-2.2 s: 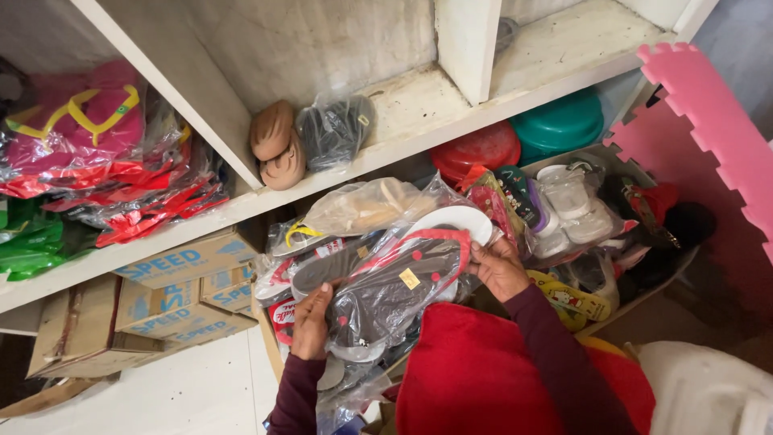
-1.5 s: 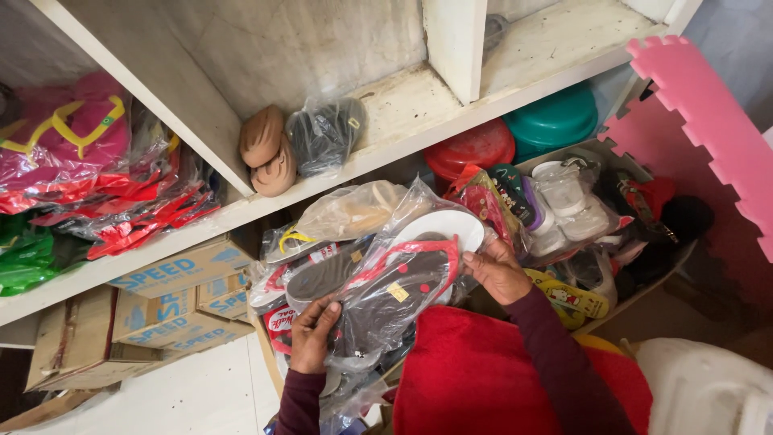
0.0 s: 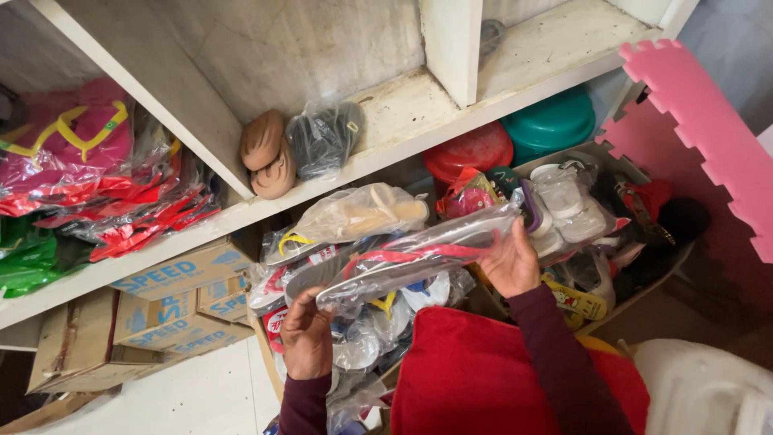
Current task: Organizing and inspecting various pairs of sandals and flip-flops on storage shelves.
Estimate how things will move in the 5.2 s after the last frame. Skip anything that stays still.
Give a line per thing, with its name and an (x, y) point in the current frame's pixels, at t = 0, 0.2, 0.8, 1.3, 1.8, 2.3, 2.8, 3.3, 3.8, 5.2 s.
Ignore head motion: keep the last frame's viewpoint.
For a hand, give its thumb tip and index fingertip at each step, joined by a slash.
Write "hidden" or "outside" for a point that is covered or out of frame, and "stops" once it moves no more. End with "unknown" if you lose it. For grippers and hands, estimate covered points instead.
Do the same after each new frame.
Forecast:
bagged black flip-flops with red straps: (420, 256) (426, 258) (458, 264) (454, 270) (449, 275) (394, 222) (459, 197) (453, 209) (454, 210) (594, 235)
left hand: (330, 307)/(322, 288) (335, 314)/(328, 297) (361, 325)/(361, 319) (353, 323)/(342, 303) (340, 316)/(333, 292) (327, 200)/(341, 183) (424, 192)/(443, 178) (416, 201)/(434, 188) (419, 203)/(436, 190) (514, 264)/(515, 234)
right hand: (521, 219)/(493, 207) (523, 221)/(497, 207) (556, 220)/(509, 200) (543, 244)/(506, 192) (556, 233)/(507, 208) (471, 264)/(462, 223) (516, 236)/(519, 221) (502, 229)/(500, 209) (499, 226)/(495, 210) (569, 219)/(557, 211)

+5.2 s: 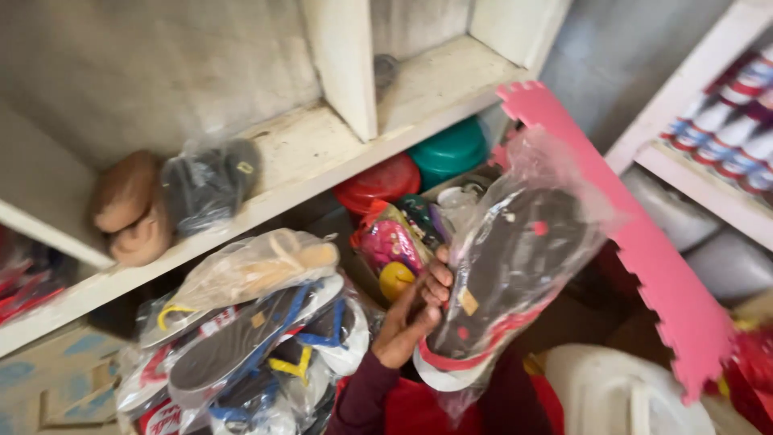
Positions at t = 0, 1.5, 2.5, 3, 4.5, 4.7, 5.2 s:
bagged black flip-flops with red straps: (507, 272) (477, 269) (457, 257) (457, 260) (446, 265) (445, 267) (362, 198)
left hand: (437, 312)/(435, 279) (447, 343)/(445, 323) (439, 339)/(429, 319) (440, 340)/(429, 322) (431, 338)/(424, 318) (428, 336)/(424, 317) (356, 253)/(358, 243)
right hand: (483, 254)/(472, 247) (523, 280)/(504, 265) (483, 274)/(468, 241) (478, 277)/(466, 238) (486, 254)/(460, 236) (482, 252)/(456, 237) (406, 268)/(397, 238)

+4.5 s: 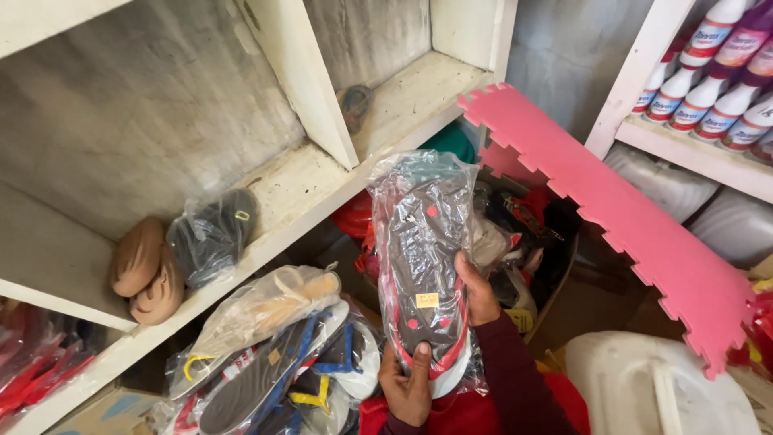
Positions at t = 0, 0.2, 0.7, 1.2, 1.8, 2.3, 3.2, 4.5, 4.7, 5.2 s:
bagged black flip-flops with red straps: (425, 272) (425, 274) (333, 224) (295, 153) (317, 154) (307, 163) stops
bagged dark gray sandals: (213, 234) (213, 234) (213, 234) (213, 234) (213, 234) (205, 226) (202, 239) (183, 258) stops
pair of tan slides: (146, 271) (146, 271) (146, 271) (146, 271) (146, 271) (146, 271) (128, 271) (103, 261) (111, 260) (115, 257)
left hand: (423, 345)/(415, 326) (421, 344)/(416, 326) (338, 276)/(340, 266) (295, 162)/(298, 175) (316, 167)/(309, 184) (235, 277)/(218, 239) (158, 317)/(158, 267) (133, 287)/(118, 260) (139, 283)/(121, 253) (153, 283)/(137, 255)
right hand: (461, 254)/(435, 241) (457, 253)/(432, 243) (388, 281)/(378, 253) (364, 294)/(357, 274) (360, 305)/(357, 288) (346, 308)/(344, 296) (271, 275)/(270, 258) (181, 275)/(195, 245) (178, 301)/(199, 243) (206, 310)/(208, 250)

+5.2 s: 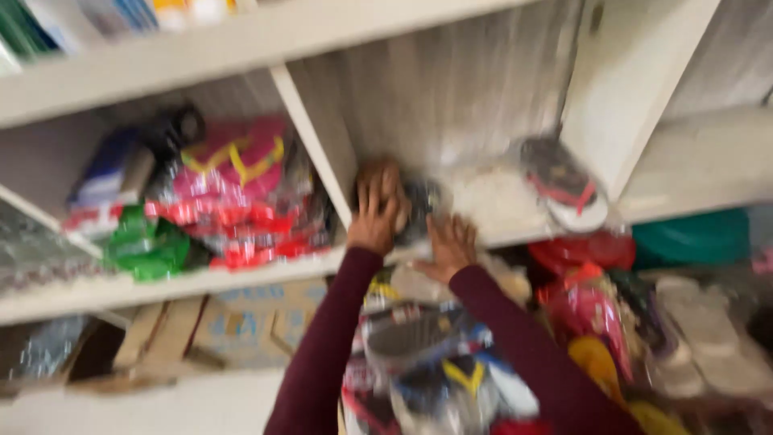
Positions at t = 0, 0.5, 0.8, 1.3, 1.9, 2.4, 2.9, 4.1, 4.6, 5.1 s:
bagged black flip-flops with blue straps: (420, 331) (454, 333) (459, 325) (464, 328) (515, 320) (514, 299) (513, 304) (523, 298) (548, 282) (487, 291)
left hand: (391, 222)/(394, 197) (424, 378)/(417, 327) (415, 361)/(417, 334) (393, 356)/(393, 343) (432, 321)/(440, 337) (483, 327)/(481, 314) (481, 311)/(494, 323) (482, 303)/(501, 310) (460, 311)/(480, 273) (456, 304)/(453, 285)
right hand: (412, 264)/(434, 217) (506, 361)/(512, 319) (522, 362)/(536, 329) (540, 365)/(552, 343) (597, 324)/(591, 295) (568, 265)/(547, 252) (539, 286)/(541, 256) (576, 269)/(541, 258) (610, 270)/(581, 250) (571, 280)/(587, 270)

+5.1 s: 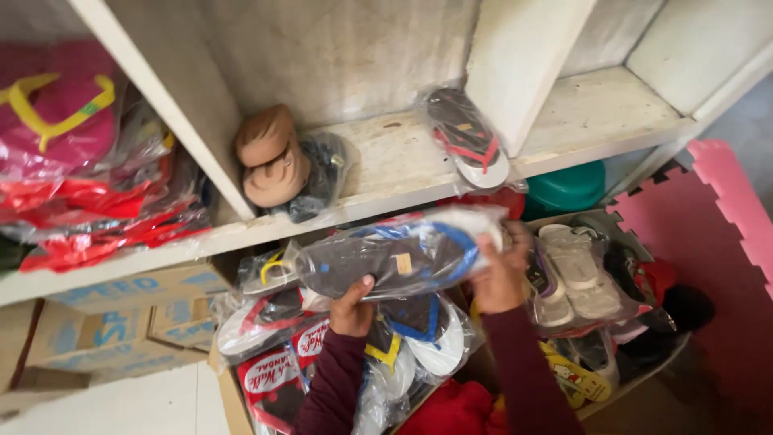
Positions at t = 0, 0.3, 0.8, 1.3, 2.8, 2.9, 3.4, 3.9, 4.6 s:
bagged black flip-flops with blue straps: (396, 257) (387, 270) (384, 266) (382, 267) (380, 257) (376, 261) (374, 272) (376, 277) (377, 279)
left hand: (366, 280)/(362, 259) (359, 272)/(355, 251) (355, 266)/(357, 258) (354, 265)/(356, 252) (381, 285)/(381, 262) (379, 283)/(381, 265) (339, 267)/(364, 252) stops
right hand: (477, 244)/(490, 232) (432, 287)/(439, 249) (425, 284)/(425, 261) (426, 286)/(425, 264) (438, 264)/(424, 257) (438, 265)/(421, 262) (415, 284)/(414, 282) (417, 283)/(422, 291) (415, 284)/(415, 287)

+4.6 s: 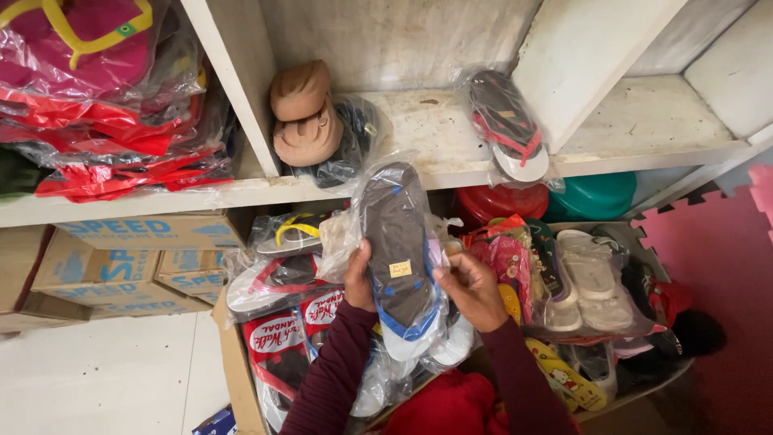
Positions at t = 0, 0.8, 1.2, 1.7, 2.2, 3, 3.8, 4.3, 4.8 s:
bagged black flip-flops with blue straps: (400, 260) (414, 244) (419, 239) (469, 233) (478, 234) (527, 227) (514, 226) (505, 229) (489, 227)
bagged beige sandals: (339, 244) (339, 244) (339, 244) (339, 244) (339, 244) (415, 247) (436, 251) (418, 127) (405, 86)
left hand: (362, 241)/(384, 230) (411, 275)/(415, 245) (427, 284)/(426, 250) (458, 323)/(464, 273) (472, 328)/(468, 268) (384, 285)/(395, 222) (375, 248)/(372, 230) (365, 113)/(338, 101) (362, 66)/(341, 59)
right hand: (438, 271)/(438, 274) (464, 253)/(461, 269) (473, 246)/(464, 255) (510, 247)/(501, 263) (525, 247)/(509, 243) (566, 248)/(553, 237) (560, 245)/(546, 234) (552, 244)/(538, 235) (538, 240)/(524, 230)

